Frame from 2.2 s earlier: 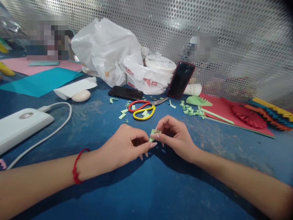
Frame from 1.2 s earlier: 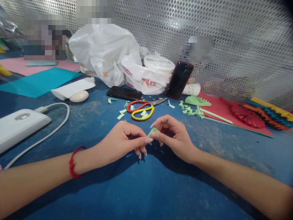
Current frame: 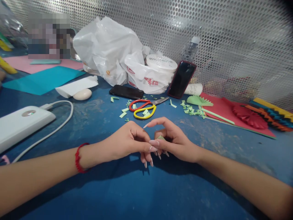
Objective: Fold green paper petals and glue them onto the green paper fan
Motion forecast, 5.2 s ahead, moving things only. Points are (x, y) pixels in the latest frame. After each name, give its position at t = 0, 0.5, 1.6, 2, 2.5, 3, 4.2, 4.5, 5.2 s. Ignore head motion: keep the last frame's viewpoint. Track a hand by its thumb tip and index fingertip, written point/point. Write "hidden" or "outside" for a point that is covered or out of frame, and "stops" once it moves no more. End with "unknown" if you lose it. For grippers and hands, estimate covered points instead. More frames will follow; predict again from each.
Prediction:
small folded green paper petal: (160, 139) (155, 140) (154, 134) (152, 141) (140, 122) (141, 116) (144, 123) (145, 121) (153, 127)
scissors with red and yellow handles: (148, 107) (148, 107) (148, 107) (148, 107) (146, 102) (163, 120) (198, 129) (199, 127) (200, 161)
left hand: (158, 150)/(157, 155) (158, 147)/(153, 153) (158, 140)/(148, 146) (157, 145)/(149, 150) (140, 128)/(144, 125) (148, 121)/(144, 108) (151, 132)/(146, 130) (150, 129)/(144, 133) (154, 137)/(153, 142)
right hand: (153, 142)/(148, 128) (157, 133)/(156, 124) (157, 133)/(158, 121) (150, 127)/(145, 122) (136, 119)/(138, 115) (167, 128)/(168, 117) (182, 133)/(194, 136) (188, 131)/(188, 138) (178, 173)/(186, 168)

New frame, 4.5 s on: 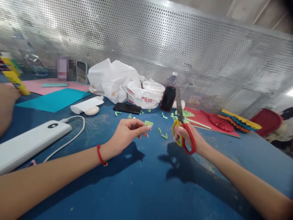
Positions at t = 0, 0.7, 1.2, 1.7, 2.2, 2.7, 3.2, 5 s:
small folded green paper petal: (148, 124) (154, 126) (157, 133) (157, 133) (157, 133) (157, 133) (157, 133) (153, 129)
scissors with red and yellow handles: (182, 126) (184, 145) (182, 151) (182, 150) (182, 150) (182, 150) (181, 152) (182, 147)
left hand: (152, 129)/(148, 133) (155, 131)/(155, 135) (157, 138)/(159, 141) (157, 137)/(158, 141) (156, 138)/(158, 142) (157, 138)/(157, 141) (157, 138)/(157, 141) (154, 131)/(156, 135)
right hand: (175, 127)/(177, 135) (171, 149)/(177, 153) (171, 157)/(176, 160) (170, 155)/(176, 159) (170, 157)/(175, 160) (169, 157)/(175, 159) (169, 159)/(176, 160) (175, 150)/(186, 160)

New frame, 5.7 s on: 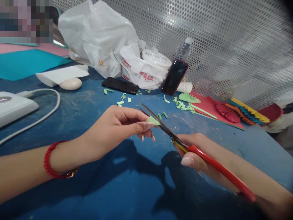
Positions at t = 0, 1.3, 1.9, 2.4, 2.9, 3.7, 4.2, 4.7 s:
right hand: (177, 158)/(189, 161) (190, 162)/(180, 158) (191, 157)/(184, 158) unknown

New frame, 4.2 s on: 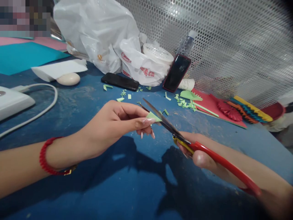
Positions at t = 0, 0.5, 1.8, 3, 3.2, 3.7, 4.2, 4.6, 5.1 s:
small folded green paper petal: (153, 117) (153, 118) (154, 117) (153, 118) (153, 117) (151, 114) (151, 123) (146, 126) (145, 129)
scissors with red and yellow handles: (191, 146) (190, 146) (191, 146) (190, 145) (188, 144) (186, 129) (167, 114) (166, 109) (166, 109)
left hand: (152, 123)/(156, 128) (153, 124)/(155, 129) (153, 124)/(155, 127) (155, 124)/(155, 128) (155, 124)/(154, 128) (152, 119)/(154, 123) (152, 123)/(154, 121) (151, 122)/(161, 110) (155, 118)/(158, 113)
right hand: (193, 156)/(189, 158) (186, 158)/(189, 159) (181, 162)/(194, 159) (178, 163)/(191, 159) (177, 157)/(196, 157) (174, 139)/(192, 142) (171, 121)/(171, 107) (154, 136)/(146, 135) (151, 129)/(149, 127)

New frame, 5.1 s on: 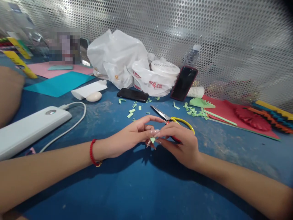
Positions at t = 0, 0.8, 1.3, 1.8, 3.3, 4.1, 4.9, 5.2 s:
small folded green paper petal: (153, 139) (154, 135) (153, 136) (156, 131) (155, 133) (156, 133) hidden hidden
left hand: (161, 129)/(165, 123) (156, 134)/(164, 121) (152, 142)/(165, 120) (159, 136)/(159, 120) (154, 134)/(157, 124) (156, 131)/(158, 123) (155, 144)/(164, 144) (152, 144)/(161, 150)
right hand: (158, 139)/(156, 138) (156, 135)/(157, 137) (155, 136)/(157, 138) (161, 131)/(159, 133) (156, 133)/(158, 135) (154, 135)/(159, 135) (152, 150)/(158, 158) (152, 151)/(159, 160)

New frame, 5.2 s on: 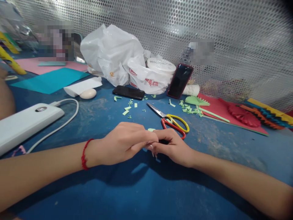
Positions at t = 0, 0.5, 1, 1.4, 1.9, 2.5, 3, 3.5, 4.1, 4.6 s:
small folded green paper petal: hidden (152, 137) (152, 139) (151, 143) (149, 139) (152, 134) (150, 135) stops
left hand: (146, 140)/(155, 145) (149, 132)/(155, 131) (148, 130)/(156, 125) (154, 136)/(159, 130) (154, 134)/(159, 120) (156, 128)/(149, 144) (155, 127)/(144, 142) (157, 129)/(145, 143) (149, 137)/(144, 143) (149, 135)/(144, 143)
right hand: (146, 146)/(153, 155) (145, 143)/(151, 150) (144, 147)/(155, 154) (143, 153)/(146, 154) (146, 145)/(143, 153) (149, 140)/(153, 147) (150, 143)/(156, 132) (156, 136)/(151, 138) (153, 135)/(151, 137) (151, 137)/(152, 136)

